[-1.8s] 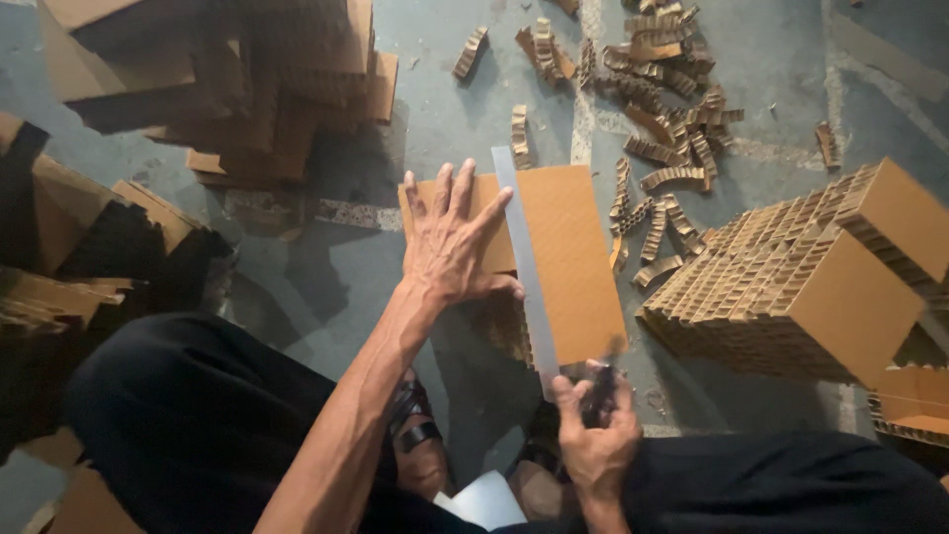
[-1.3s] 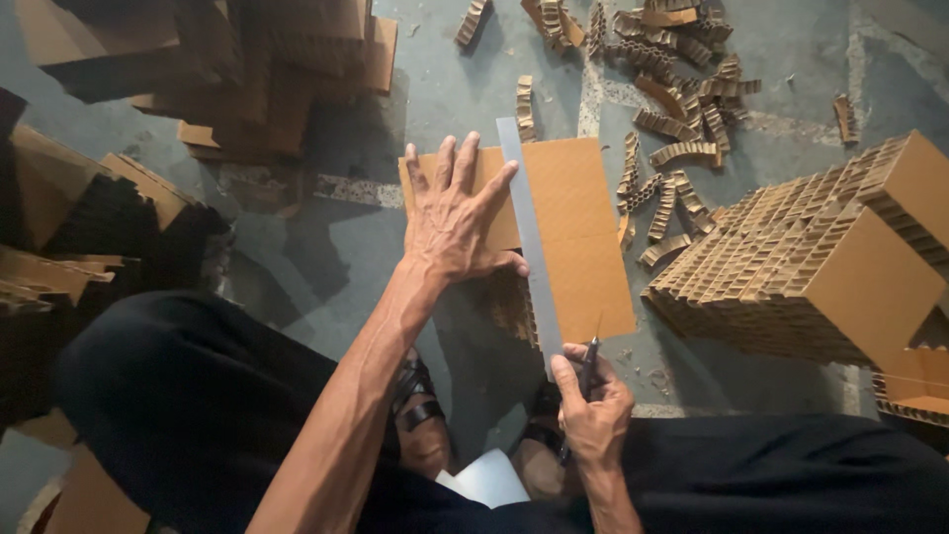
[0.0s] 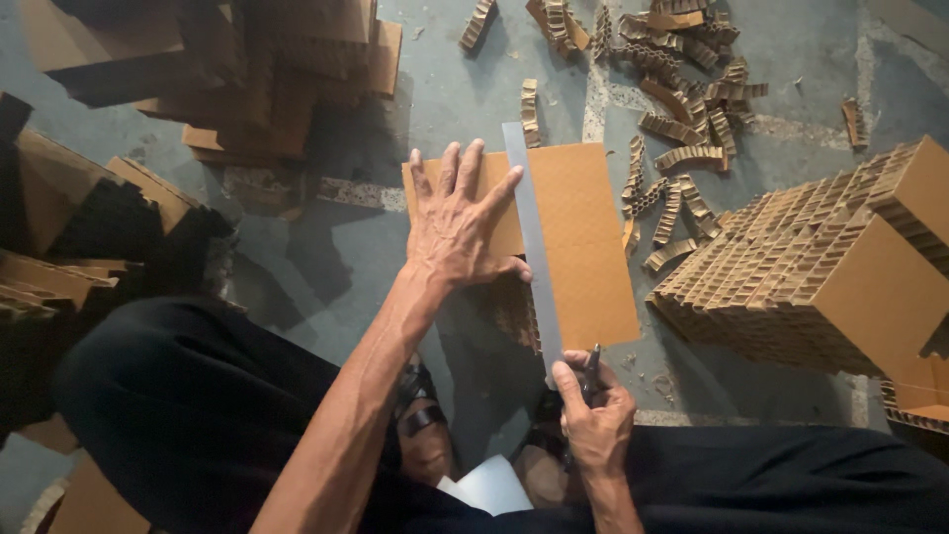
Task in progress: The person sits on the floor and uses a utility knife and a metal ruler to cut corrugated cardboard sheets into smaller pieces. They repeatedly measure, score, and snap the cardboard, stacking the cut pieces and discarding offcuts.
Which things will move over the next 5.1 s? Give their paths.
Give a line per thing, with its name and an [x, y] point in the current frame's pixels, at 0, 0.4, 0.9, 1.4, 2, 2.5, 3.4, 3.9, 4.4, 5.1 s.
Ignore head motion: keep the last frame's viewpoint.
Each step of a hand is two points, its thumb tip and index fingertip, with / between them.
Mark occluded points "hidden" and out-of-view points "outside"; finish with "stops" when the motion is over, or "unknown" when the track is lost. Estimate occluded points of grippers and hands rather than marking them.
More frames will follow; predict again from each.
black and blue utility knife: [589, 386] [588, 386] [589, 385] [590, 382] [592, 380] [593, 380] [592, 378] [587, 378] [589, 372] [573, 258]
right hand: [560, 369]/[565, 361] [558, 368]/[563, 359] [560, 367]/[562, 359] [559, 368]/[562, 359] [561, 368]/[565, 360] [561, 370]/[565, 360] [559, 369]/[564, 360] [557, 368]/[562, 360] [559, 366]/[563, 356] [569, 257]/[578, 223]

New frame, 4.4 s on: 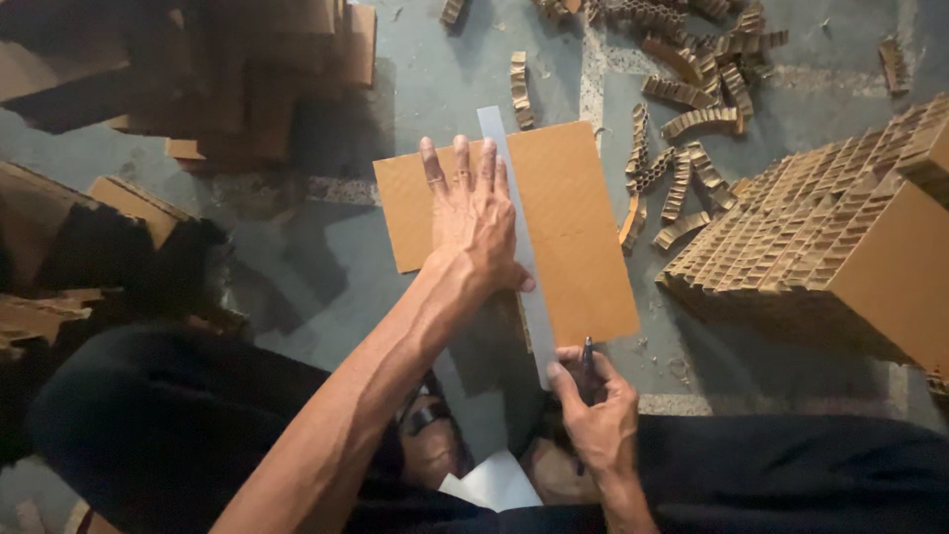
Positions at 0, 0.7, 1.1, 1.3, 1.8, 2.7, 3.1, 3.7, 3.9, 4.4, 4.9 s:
metal ruler: [520, 249] [522, 256] [523, 253] [521, 250] [522, 249] [521, 255] [523, 252] [594, 240] stops
black and blue utility knife: [587, 374] [563, 259] [542, 208] [540, 197] [545, 204] [629, 471] [591, 391] [673, 397] [646, 346] [547, 217] [548, 191]
left hand: [524, 294]/[493, 158] [524, 298]/[498, 164] [519, 292]/[501, 162] [519, 292]/[502, 162] [519, 296]/[501, 162] [524, 291]/[496, 154] [524, 292]/[494, 152] [494, 269]/[474, 147] stops
right hand: [555, 368]/[560, 357] [557, 258]/[568, 220] [529, 202]/[537, 166] [528, 189]/[533, 154] [534, 190]/[534, 157] [601, 451]/[606, 412] [556, 377]/[569, 381] [656, 364]/[667, 365] [643, 337]/[663, 295] [535, 197]/[545, 161] [538, 178]/[535, 146]

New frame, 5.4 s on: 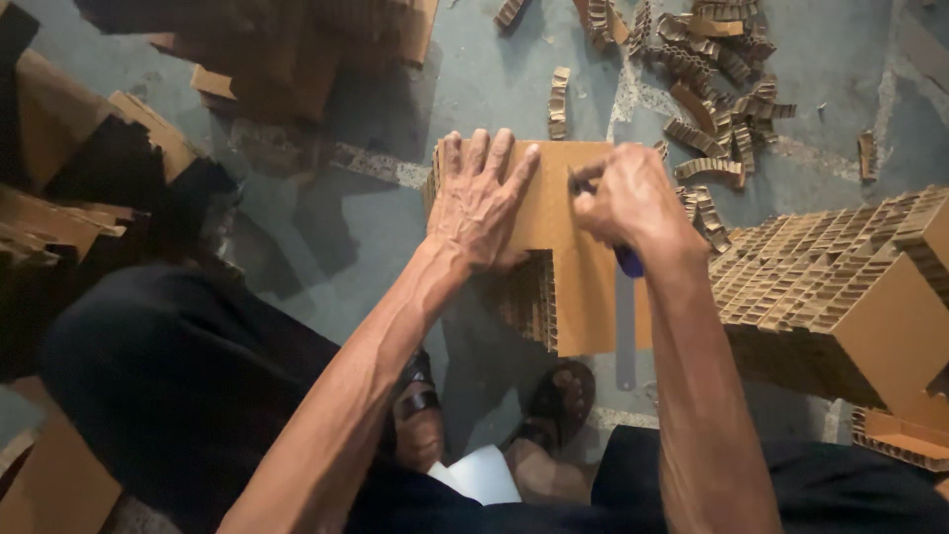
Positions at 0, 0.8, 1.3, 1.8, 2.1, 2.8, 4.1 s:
black and blue utility knife: [601, 220] [611, 392] [599, 402] [563, 409] [586, 398] [558, 203] [636, 385]
left hand: [516, 259]/[529, 144] [520, 254]/[530, 142] [515, 252]/[531, 144] [513, 257]/[528, 145] [513, 258]/[525, 144] [516, 249]/[512, 135] [512, 277]/[512, 137]
right hand: [593, 197]/[575, 179] [597, 388]/[596, 349] [587, 398]/[588, 360] [553, 410]/[568, 375] [569, 401]/[579, 354] [555, 198]/[564, 164] [608, 366]/[620, 358]

